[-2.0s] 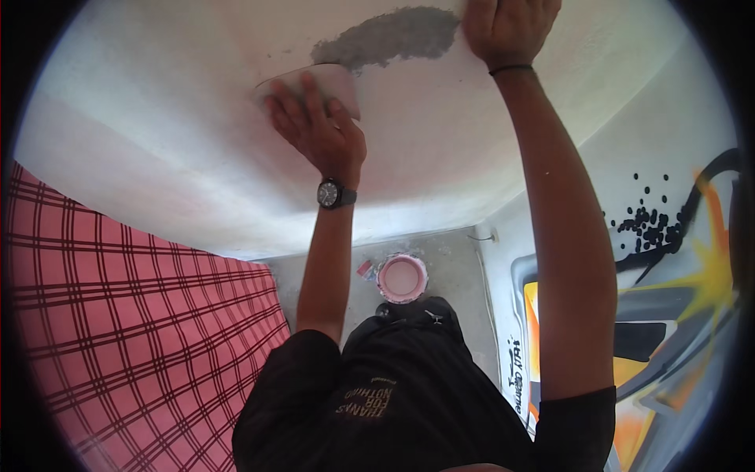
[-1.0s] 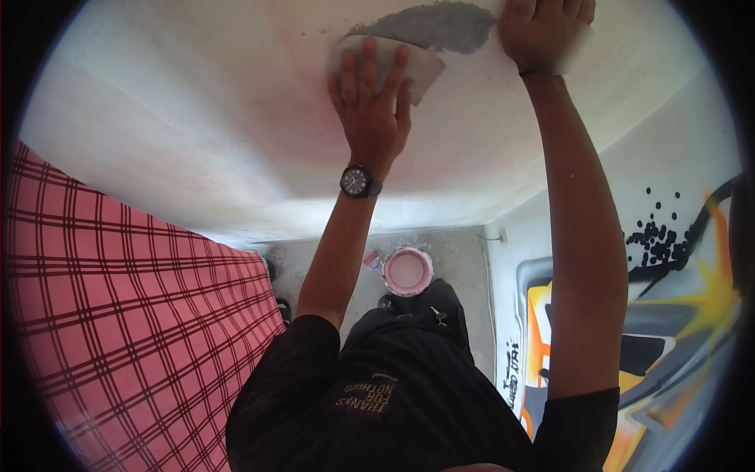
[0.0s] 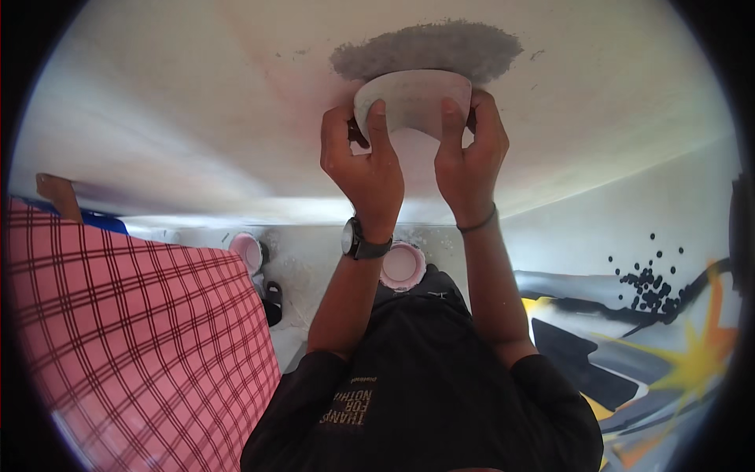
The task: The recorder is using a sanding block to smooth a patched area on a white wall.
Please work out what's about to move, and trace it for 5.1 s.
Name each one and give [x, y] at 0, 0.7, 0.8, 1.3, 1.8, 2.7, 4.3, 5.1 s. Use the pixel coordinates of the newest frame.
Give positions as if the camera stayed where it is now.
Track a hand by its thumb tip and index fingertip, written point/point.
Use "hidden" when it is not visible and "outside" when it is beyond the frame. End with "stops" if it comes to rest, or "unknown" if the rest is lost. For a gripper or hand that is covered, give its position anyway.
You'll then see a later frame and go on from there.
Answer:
pale grey sandpaper sheet: [413, 100] [410, 67] [409, 64] [382, 60] [404, 68] [518, 86] [476, 64] [398, 66]
left hand: [376, 103]/[361, 99] [351, 58]/[333, 61] [345, 55]/[323, 57] [338, 71]/[292, 78] [347, 84]/[350, 71] [437, 87]/[458, 74] [389, 66]/[398, 59] [408, 126]/[389, 60]
right hand: [452, 97]/[458, 101] [451, 57]/[497, 51] [452, 55]/[503, 51] [423, 66]/[439, 48] [455, 83]/[460, 65] [550, 102]/[560, 91] [515, 84]/[512, 67] [353, 90]/[382, 36]

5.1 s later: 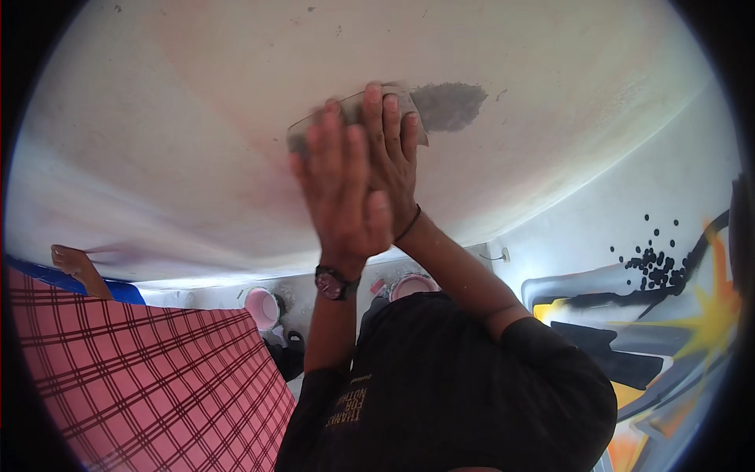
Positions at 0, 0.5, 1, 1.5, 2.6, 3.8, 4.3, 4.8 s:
pale grey sandpaper sheet: [357, 127] [483, 120] [347, 140] [497, 129] [445, 145] [411, 134] [400, 137] [370, 144]
left hand: [376, 182]/[346, 127] [502, 165]/[472, 99] [384, 165]/[313, 132] [500, 174]/[475, 123] [383, 164]/[368, 141] [359, 192]/[328, 146] [352, 189]/[322, 144] [334, 197]/[299, 156]
right hand: [325, 155]/[338, 102] [423, 123]/[494, 81] [330, 162]/[348, 112] [450, 127]/[512, 96] [424, 160]/[471, 120] [363, 158]/[416, 101] [359, 157]/[405, 98] [341, 161]/[378, 102]

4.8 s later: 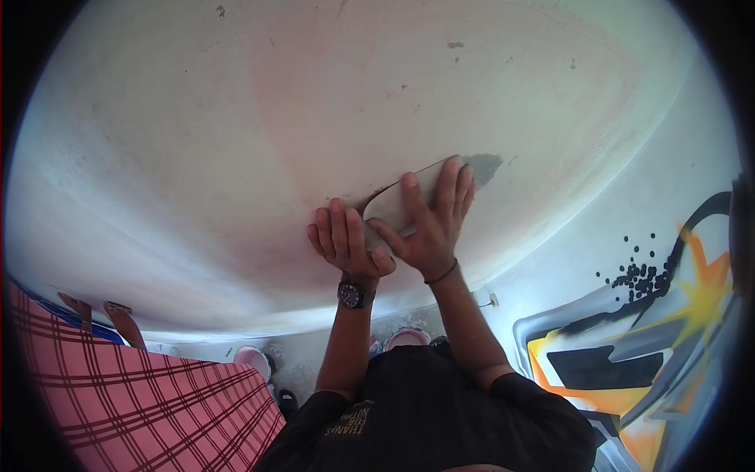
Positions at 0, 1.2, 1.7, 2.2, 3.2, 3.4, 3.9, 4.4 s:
pale grey sandpaper sheet: [414, 201] [358, 214] [396, 210] [395, 212] [372, 207] [401, 228] [401, 241] [396, 243]
left hand: [377, 248]/[348, 208] [394, 213]/[334, 197] [430, 215]/[387, 192] [433, 210]/[375, 196] [430, 206]/[371, 191] [439, 226]/[400, 208] [438, 239]/[405, 221] unknown
right hand: [381, 216]/[427, 164] [506, 197]/[535, 171] [498, 202]/[526, 176] unknown

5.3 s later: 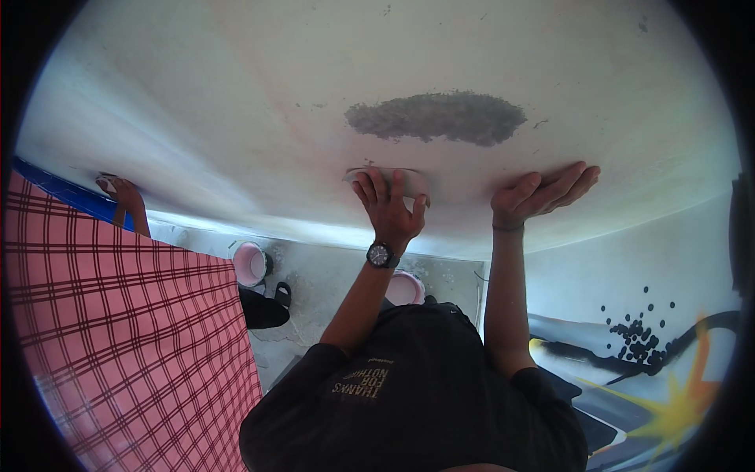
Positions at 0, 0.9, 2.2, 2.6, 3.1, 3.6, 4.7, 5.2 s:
pale grey sandpaper sheet: [386, 183] [378, 176] [358, 170] [352, 165] [348, 165] [358, 172] [454, 174] [515, 184]
left hand: [423, 196]/[393, 165] [410, 191]/[386, 160] [394, 185]/[365, 155] [389, 184]/[359, 150] [385, 184]/[352, 148] [387, 189]/[359, 154] [463, 204]/[457, 165] [475, 186]/[466, 182]

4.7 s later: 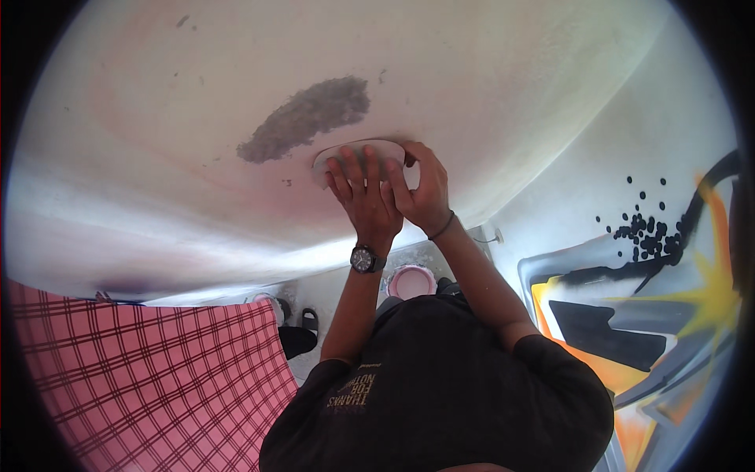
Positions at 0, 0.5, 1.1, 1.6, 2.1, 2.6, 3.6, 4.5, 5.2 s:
pale grey sandpaper sheet: [360, 160] [422, 140] [436, 157] [444, 146] [441, 147] [445, 132] [425, 142] [423, 152] [427, 146]
left hand: [385, 182]/[361, 151] [386, 161]/[373, 162] [335, 193]/[318, 192] [307, 192]/[297, 191] [304, 194]/[295, 192] [303, 194]/[293, 192] [297, 195]/[289, 193] [295, 200]/[285, 196] [297, 193]/[287, 189]
right hand: [392, 171]/[401, 154] [451, 137]/[463, 133] [411, 171]/[433, 141] [420, 164]/[439, 132] [416, 164]/[439, 130] [415, 152]/[449, 119] [394, 164]/[419, 130] [397, 169]/[421, 141] [399, 166]/[422, 136]

